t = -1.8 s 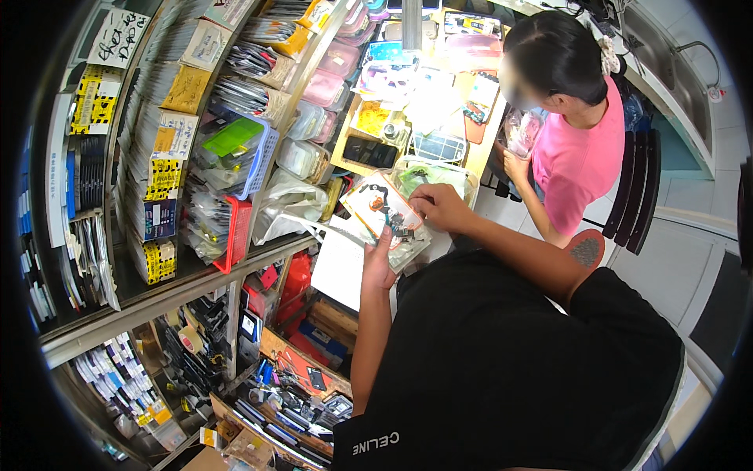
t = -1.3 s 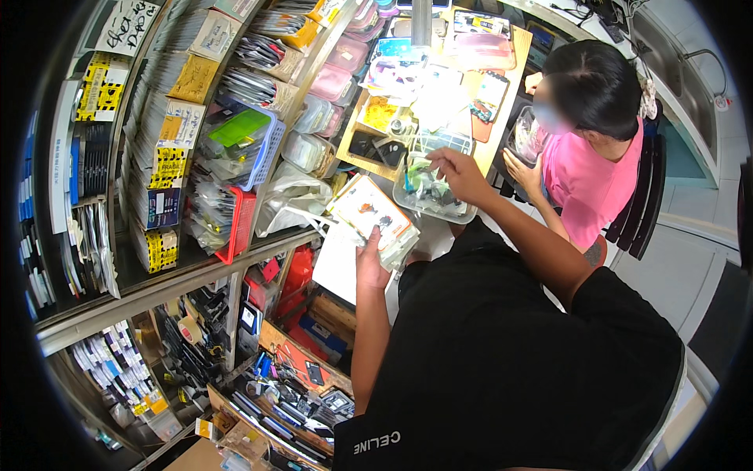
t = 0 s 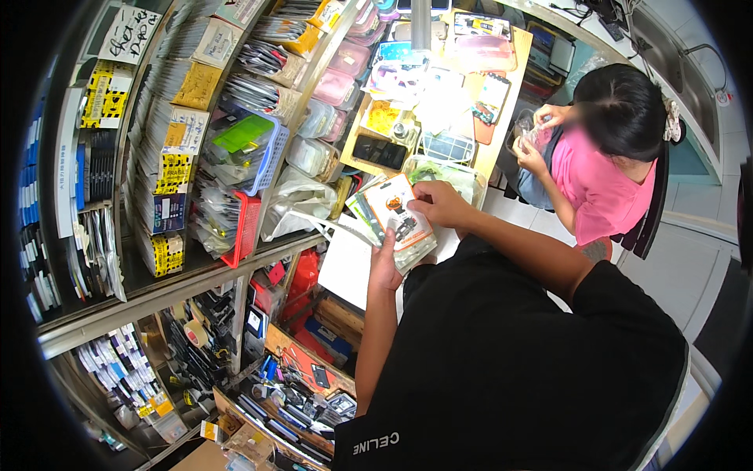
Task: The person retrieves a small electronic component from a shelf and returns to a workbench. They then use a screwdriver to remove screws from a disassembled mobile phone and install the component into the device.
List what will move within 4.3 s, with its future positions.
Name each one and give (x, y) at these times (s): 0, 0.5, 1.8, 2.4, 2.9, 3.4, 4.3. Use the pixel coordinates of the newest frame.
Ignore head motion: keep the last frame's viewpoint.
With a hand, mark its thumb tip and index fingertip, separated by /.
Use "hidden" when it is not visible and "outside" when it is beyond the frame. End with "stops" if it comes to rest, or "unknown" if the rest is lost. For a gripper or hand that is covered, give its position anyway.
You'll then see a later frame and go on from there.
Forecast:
orange-edged white parts packet: (400, 213) (444, 205) (444, 205) (444, 205) hidden hidden hidden
dark translucent parts bag: hidden (383, 214) (429, 179) hidden hidden hidden hidden
small clear parts bag: hidden hidden (413, 216) (436, 188) hidden hidden hidden
green and white parts packet: hidden hidden (393, 216) (396, 222) (421, 192) (442, 177) (442, 177)
green and white parts packet: hidden hidden hidden hidden (395, 226) (400, 222) (409, 214)
right hand: (410, 209)/(417, 205) (443, 170)/(447, 161) (426, 203)/(428, 205) (438, 190)/(441, 187) (438, 182)/(438, 180) (428, 204)/(429, 202) (430, 197)/(429, 196)

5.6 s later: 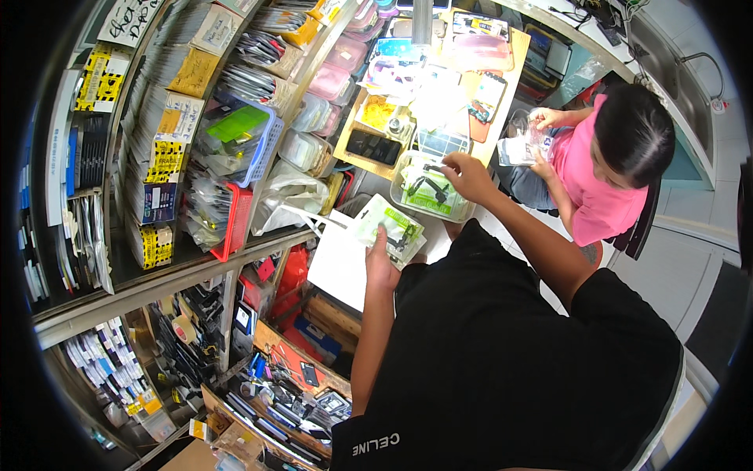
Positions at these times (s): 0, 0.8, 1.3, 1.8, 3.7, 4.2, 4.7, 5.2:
clear plastic lid: hidden hidden hidden hidden (447, 278) (458, 283) (453, 257) (434, 184)
white plastic parts pouch: hidden (387, 242) (395, 216) (370, 230) (406, 239) (435, 244) (417, 250) (366, 216)
black flex cable component: hidden (390, 245) (399, 222) (371, 232) (403, 240) (434, 244) (416, 251) (368, 218)
green and white parts packet: (391, 230) (430, 187) (436, 187) (436, 187) (436, 187) (436, 187) (436, 187) hidden
left hand: (379, 226)/(389, 220) (360, 240)/(390, 225) (362, 226)/(380, 210) (365, 246)/(346, 238) (384, 218)/(395, 233) (428, 224)/(428, 235) (407, 236)/(413, 240) (365, 213)/(369, 222)
right hand: (441, 172)/(442, 164) (435, 175)/(440, 171) (413, 218)/(420, 220) (420, 179)/(426, 185) (482, 270)/(483, 264) (490, 285)/(500, 280) (484, 276)/(493, 263) (471, 199)/(474, 199)

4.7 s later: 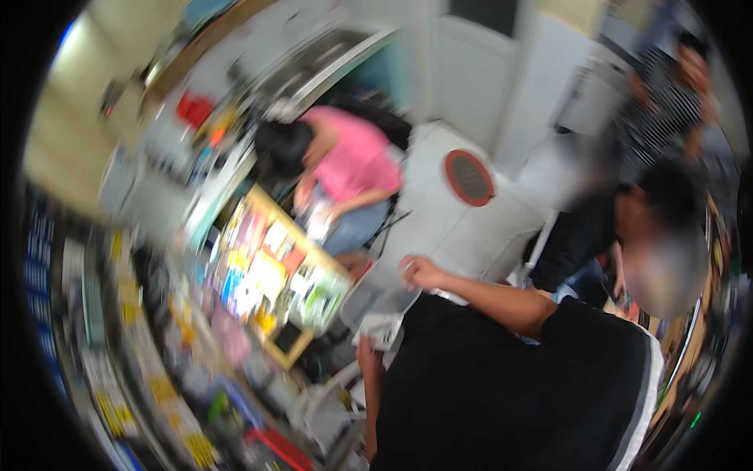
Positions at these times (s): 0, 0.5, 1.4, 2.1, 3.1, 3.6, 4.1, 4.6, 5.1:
clear plastic container: (315, 297) (315, 297) (335, 298) (320, 327) (94, 211) (85, 236) hidden hidden hidden
clear plastic lid: (379, 301) (321, 302) (340, 299) (322, 326) (91, 206) (80, 233) hidden hidden hidden
white plastic parts pouch: (379, 331) (341, 364) (329, 342) hidden hidden (455, 387) (472, 352) (509, 341) (509, 335)
black flex cable component: (380, 332) (343, 364) hidden hidden hidden hidden hidden hidden hidden
white folding chair: (339, 406) (339, 406) (339, 406) (339, 406) (339, 406) (339, 406) (339, 406) (451, 443) (460, 445)
left hand: (361, 336)/(371, 333) (336, 363)/(349, 364) (332, 330)/(346, 337) (327, 369)/(334, 360) (412, 392)/(414, 387) (434, 389)/(435, 385) (468, 351)/(468, 345) (499, 336)/(498, 339) (506, 334)/(505, 335)
right hand: (408, 276)/(400, 267) (342, 276)/(343, 274) (356, 277)/(353, 270) (334, 289)/(324, 292) (102, 201)/(119, 196) (127, 261)/(127, 261) (340, 385)/(341, 389) (456, 390)/(453, 395) (475, 418)/(467, 424)

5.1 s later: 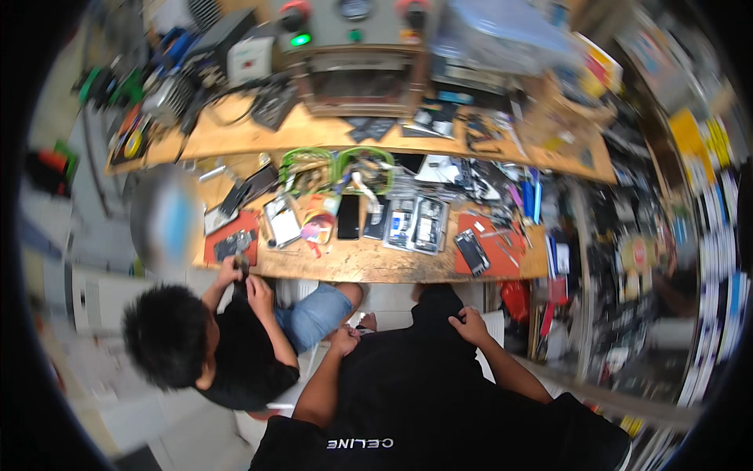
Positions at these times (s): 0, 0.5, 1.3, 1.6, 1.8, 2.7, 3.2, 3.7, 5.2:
white plastic parts pouch: (356, 333) (441, 316) (470, 337) (479, 331) (471, 316) (414, 286) hidden hidden hidden
left hand: (357, 338)/(358, 336) (457, 338)/(452, 337) (450, 319)/(448, 321) (455, 316)/(454, 319) (454, 302)/(450, 304) (423, 289)/(418, 288) (437, 283)/(433, 280) unknown
right hand: (451, 320)/(460, 316) (493, 306)/(496, 308) (481, 358)/(481, 359) (491, 343)/(493, 345) (487, 326)/(488, 326) (424, 297)/(423, 295) (421, 294)/(418, 290) (474, 275)/(475, 269) (507, 341)/(491, 345)

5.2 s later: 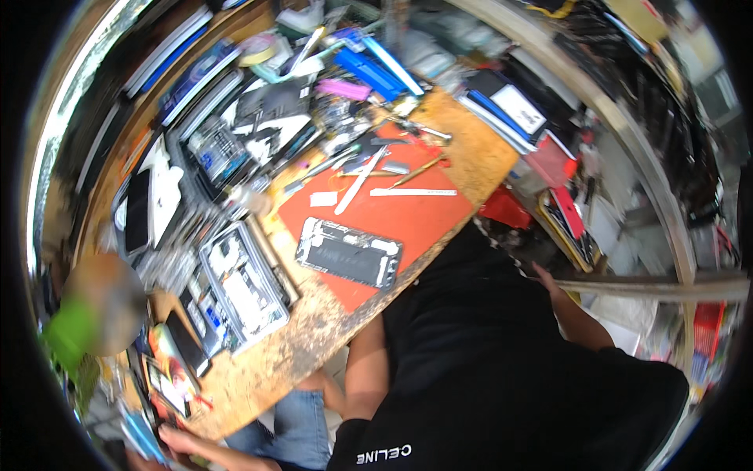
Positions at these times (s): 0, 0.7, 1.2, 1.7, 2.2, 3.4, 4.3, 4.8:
white plastic parts pouch: hidden hidden (416, 292) (411, 289) (403, 294) (450, 282) (414, 304) (457, 322)
black flex cable component: hidden hidden (423, 289) (417, 284) (408, 292) (459, 285) (420, 314) (471, 330)
right hand: (533, 265)/(519, 282) (499, 232)/(499, 222) (413, 279)/(400, 273) (421, 275)/(421, 280) (424, 299)/(422, 290) (449, 316)/(458, 309) (517, 305)/(473, 303) (517, 308)/(489, 302)

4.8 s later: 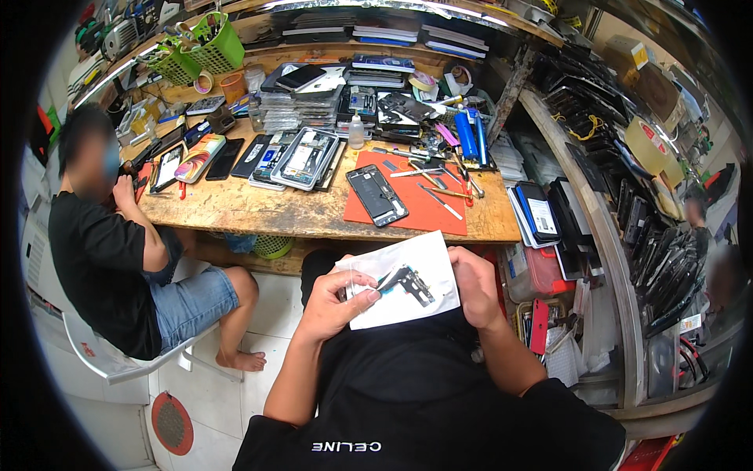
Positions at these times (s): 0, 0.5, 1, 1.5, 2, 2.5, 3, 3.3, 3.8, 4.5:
white plastic parts pouch: (400, 280) (399, 266) (465, 191) (682, 181) (686, 250) (688, 286) stops
black flex cable component: (406, 284) (358, 274) (279, 239) (306, 250) (312, 252) (312, 253) (318, 254) (316, 253) (401, 253) (424, 274)
left hand: (375, 297)/(374, 286) (323, 262)/(329, 269) (252, 244)/(257, 249) (285, 249)/(289, 256) (291, 247)/(295, 257) (291, 248)/(294, 253) (297, 252)/(299, 263) (295, 252)/(297, 263) (395, 259)/(388, 262) (412, 274)/(410, 261)
right hand: (452, 266)/(434, 271) (445, 261)/(441, 266) (516, 224)/(513, 207) (666, 207)/(667, 197) (704, 227)/(700, 220) (692, 197)/(703, 187) (660, 332)/(652, 317) (699, 273)/(696, 255) (454, 261)/(446, 251) (432, 278)/(435, 271)

